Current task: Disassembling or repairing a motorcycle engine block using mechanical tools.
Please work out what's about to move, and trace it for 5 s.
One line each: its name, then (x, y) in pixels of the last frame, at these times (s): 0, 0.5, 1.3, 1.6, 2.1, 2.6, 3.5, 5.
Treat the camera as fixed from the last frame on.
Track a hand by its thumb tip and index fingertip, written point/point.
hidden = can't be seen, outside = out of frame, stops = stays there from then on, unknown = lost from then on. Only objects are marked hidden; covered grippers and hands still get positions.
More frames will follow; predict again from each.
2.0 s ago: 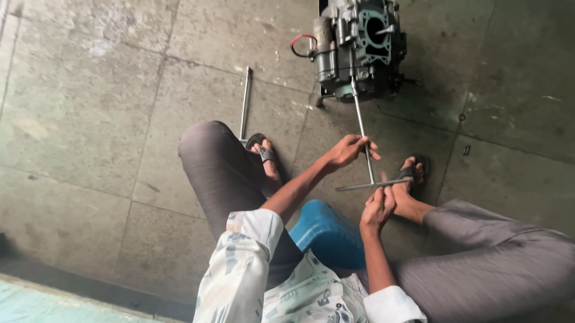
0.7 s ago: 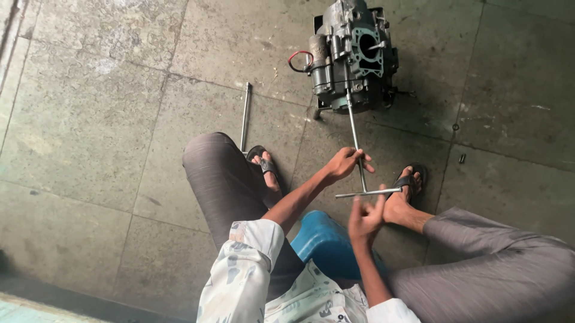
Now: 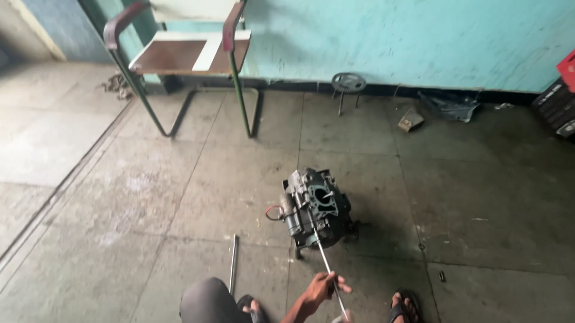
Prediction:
left hand: (334, 270)/(342, 281) (336, 264)/(344, 275) (330, 266)/(342, 275) (335, 272)/(345, 282) (334, 271)/(347, 275) (338, 271)/(346, 275) (339, 282)/(345, 287) (334, 269)/(344, 275)

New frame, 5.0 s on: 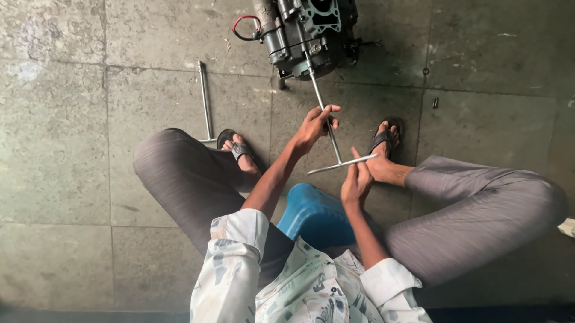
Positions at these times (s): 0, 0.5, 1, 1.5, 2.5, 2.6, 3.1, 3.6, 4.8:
left hand: (328, 105)/(339, 110) (326, 99)/(337, 101) (324, 99)/(336, 102) (329, 101)/(343, 108) (329, 105)/(339, 110) (329, 105)/(338, 110) (328, 105)/(338, 111) (328, 116)/(330, 126) (323, 103)/(335, 120)
right hand: (349, 166)/(345, 170) (336, 172)/(334, 152) (343, 163)/(339, 168) (349, 154)/(342, 149) (340, 154)/(329, 150) (342, 154)/(331, 151) (340, 156)/(329, 150) (333, 159)/(353, 145) (325, 176)/(315, 171)

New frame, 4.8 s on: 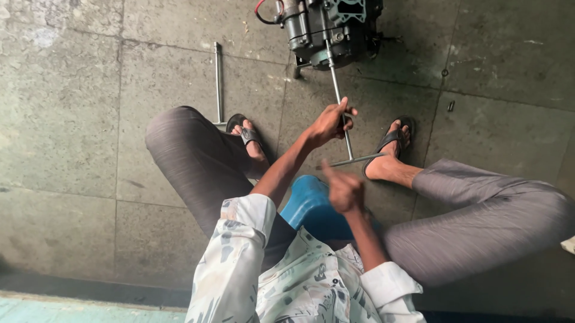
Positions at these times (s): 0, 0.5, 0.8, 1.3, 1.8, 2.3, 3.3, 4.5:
steel T-handle socket wrench: (340, 105) (340, 108) (340, 107) (315, 100) (313, 79) (311, 74) (289, 91) (284, 107)
long steel engine bolt: (331, 43) (331, 43) (331, 43) (331, 43) (334, 49) (334, 55) (459, 107) (445, 101)
left hand: (344, 98)/(355, 117) (343, 94)/(357, 114) (343, 94)/(359, 115) (322, 90)/(338, 114) (318, 75)/(329, 95) (315, 67)/(331, 88) (305, 91)/(317, 108) (293, 102)/(308, 120)
right hand: (338, 172)/(328, 167) (356, 167)/(354, 167) (337, 180)/(324, 174) (361, 73)/(363, 67) (333, 57)/(341, 58) (337, 68)/(344, 71) (463, 125)/(463, 126) (457, 114)/(467, 118)

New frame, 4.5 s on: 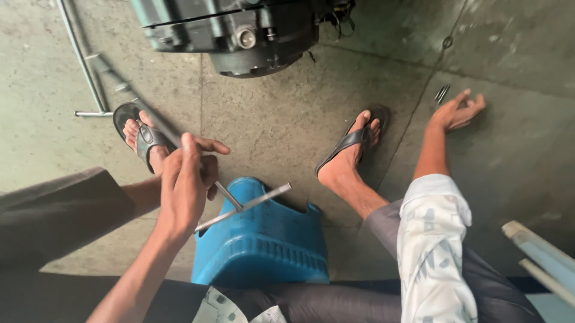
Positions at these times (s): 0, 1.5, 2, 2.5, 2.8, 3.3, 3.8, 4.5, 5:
steel T-handle socket wrench: (175, 139) (247, 143) (245, 137) (233, 139) (233, 137) (239, 129) (252, 114) (256, 119) (274, 112)
left hand: (190, 134)/(227, 150) (265, 122)/(260, 123) (260, 109)/(251, 100) (290, 209)/(277, 191) (279, 212)/(277, 201) (280, 194)/(274, 196) (222, 144)/(232, 158) (226, 136)/(227, 137) (278, 69)/(295, 72)
right hand: (465, 85)/(476, 91) (240, 187)/(237, 160) (245, 187)/(231, 186) (248, 162)/(232, 149) (249, 156)/(235, 148) (238, 157)/(234, 145) (255, 145)/(265, 127) (252, 159)/(256, 134) (280, 163)/(307, 165)

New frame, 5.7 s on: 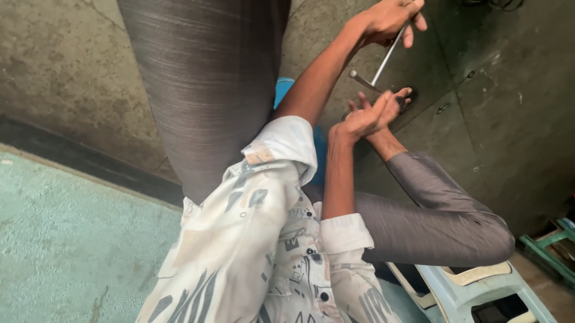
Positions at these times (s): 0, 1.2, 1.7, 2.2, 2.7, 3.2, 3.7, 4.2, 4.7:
steel T-handle socket wrench: (404, 25) (409, 31) (396, 34) (396, 37) (393, 26) (400, 24) (400, 25) (404, 19) (397, 27)
left hand: outside/(420, 27) (422, 8)/(419, 35) (418, 5)/(411, 33) (413, 13)/(409, 31) (407, 8)/(405, 30) (413, 22)/(401, 34) (408, 27)/(397, 35) (422, 12)/(404, 31) (407, 20)/(405, 25)
right hand: (393, 98)/(424, 100) (355, 90)/(384, 71) (362, 97)/(372, 88) (363, 103)/(378, 101) (364, 101)/(352, 101) (330, 97)/(356, 70) (334, 101)/(364, 78) (365, 106)/(359, 110) (377, 80)/(374, 65)

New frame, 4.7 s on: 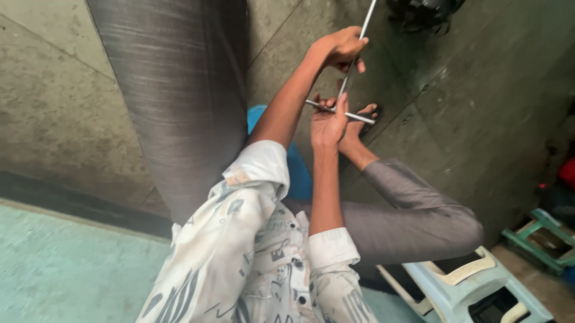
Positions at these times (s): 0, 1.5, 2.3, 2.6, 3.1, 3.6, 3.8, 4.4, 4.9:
steel T-handle socket wrench: (358, 47) (355, 35) (318, 41) (318, 22) (320, 22) (321, 30) (322, 31) (350, 55) (355, 53)
left hand: (367, 39)/(366, 44) (360, 38)/(351, 46) (342, 14)/(328, 27) (332, 13)/(318, 23) (333, 16)/(321, 25) (333, 25)/(322, 33) (335, 26)/(324, 34) (364, 44)/(355, 60) (364, 44)/(360, 50)
right hand: (347, 95)/(342, 81) (325, 115)/(324, 113) (365, 40)/(365, 37) (373, 12)/(370, 13) (380, 10)/(376, 6) (378, 13)/(376, 12) (377, 12)/(375, 11) (337, 116)/(341, 98) (336, 101)/(337, 92)

